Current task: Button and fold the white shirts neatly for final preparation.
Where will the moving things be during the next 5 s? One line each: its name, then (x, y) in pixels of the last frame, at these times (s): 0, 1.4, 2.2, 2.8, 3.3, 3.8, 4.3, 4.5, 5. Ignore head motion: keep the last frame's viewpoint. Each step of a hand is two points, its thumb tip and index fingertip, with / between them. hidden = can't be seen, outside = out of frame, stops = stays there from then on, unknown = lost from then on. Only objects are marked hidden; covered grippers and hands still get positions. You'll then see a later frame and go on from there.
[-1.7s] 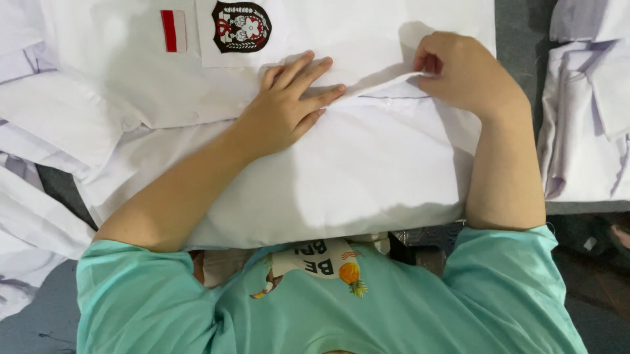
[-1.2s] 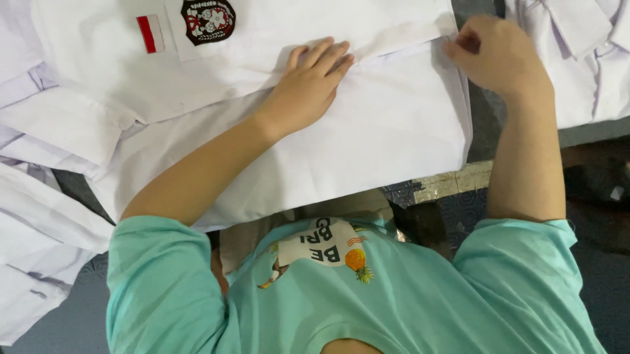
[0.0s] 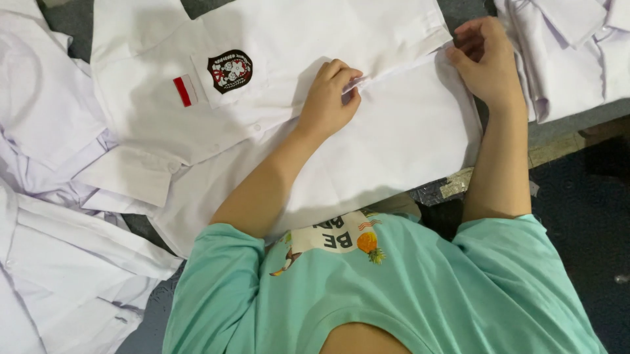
left hand: (356, 89)/(362, 77) (357, 73)/(358, 79) (361, 73)/(364, 75) (362, 74)/(365, 77) (362, 81)/(365, 81) (362, 80)/(361, 79) (361, 85)/(358, 85) stops
right hand: (450, 50)/(459, 39) (371, 89)/(367, 81) (367, 84)/(369, 79) (367, 82)/(372, 81) (367, 76)/(378, 67) (367, 74)/(374, 75) (369, 75)/(371, 75) (369, 76)/(372, 77) (378, 78)/(373, 79)

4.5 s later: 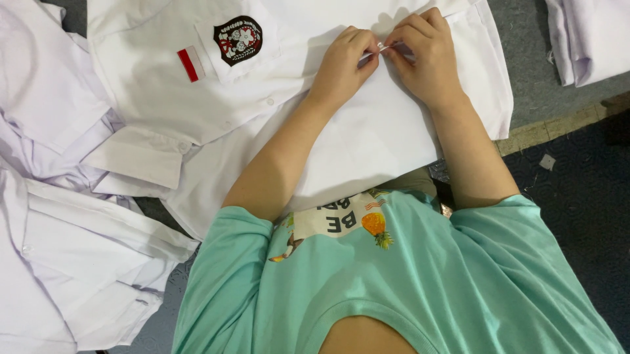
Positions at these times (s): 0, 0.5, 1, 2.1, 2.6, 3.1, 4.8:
left hand: (375, 56)/(373, 55) (376, 56)/(372, 59) (376, 56)/(376, 52) (389, 52)/(389, 52) (387, 54)/(386, 54) (386, 48)/(387, 45) (375, 55)/(362, 17)
right hand: (384, 45)/(388, 45) (395, 46)/(389, 47) (395, 43)/(388, 45) (479, 13)/(488, 9) unknown

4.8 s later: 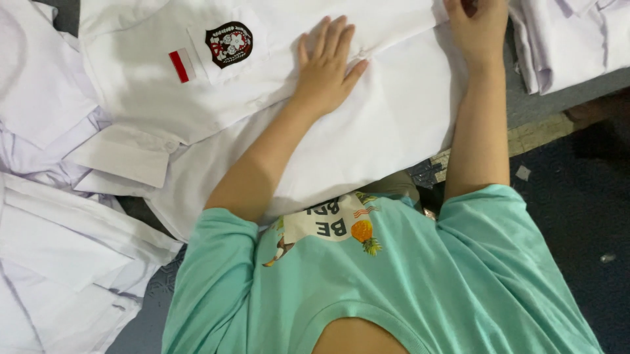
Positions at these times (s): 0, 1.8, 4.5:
white shirt with crest pocket and flag patch: (291, 94) (260, 77) (288, 106)
left hand: (360, 59)/(347, 24) (112, 97)/(77, 90) unknown

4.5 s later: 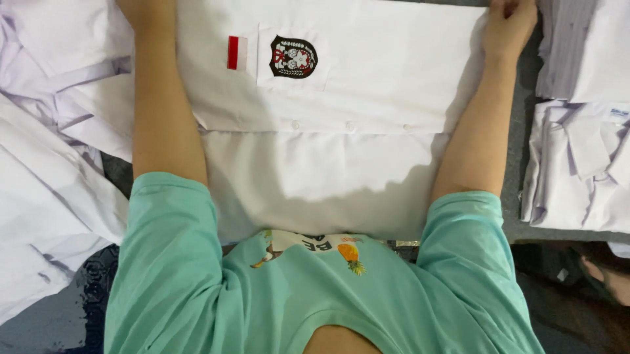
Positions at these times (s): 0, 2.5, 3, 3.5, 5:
white shirt with crest pocket and flag patch: (320, 128) (331, 82) (332, 64) (337, 71) (335, 85)
right hand: outside (513, 23)/(514, 46) (517, 17)/(517, 43) (522, 48)/(527, 62) (525, 110)/(530, 124)

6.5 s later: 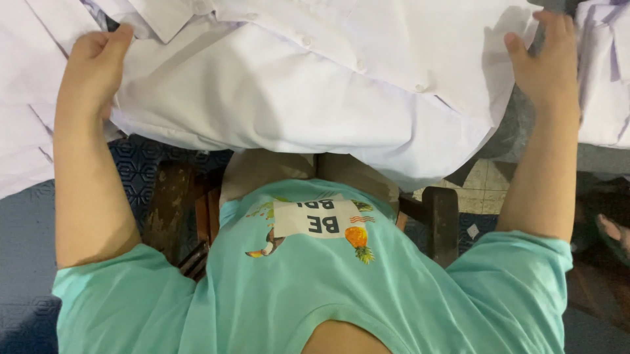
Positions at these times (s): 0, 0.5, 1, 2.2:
white shirt with crest pocket and flag patch: (330, 61) (333, 62) (356, 45) (325, 84)
right hand: (508, 40)/(522, 19) (518, 70)/(531, 73) (478, 169)/(484, 169) (457, 127)/(450, 131)

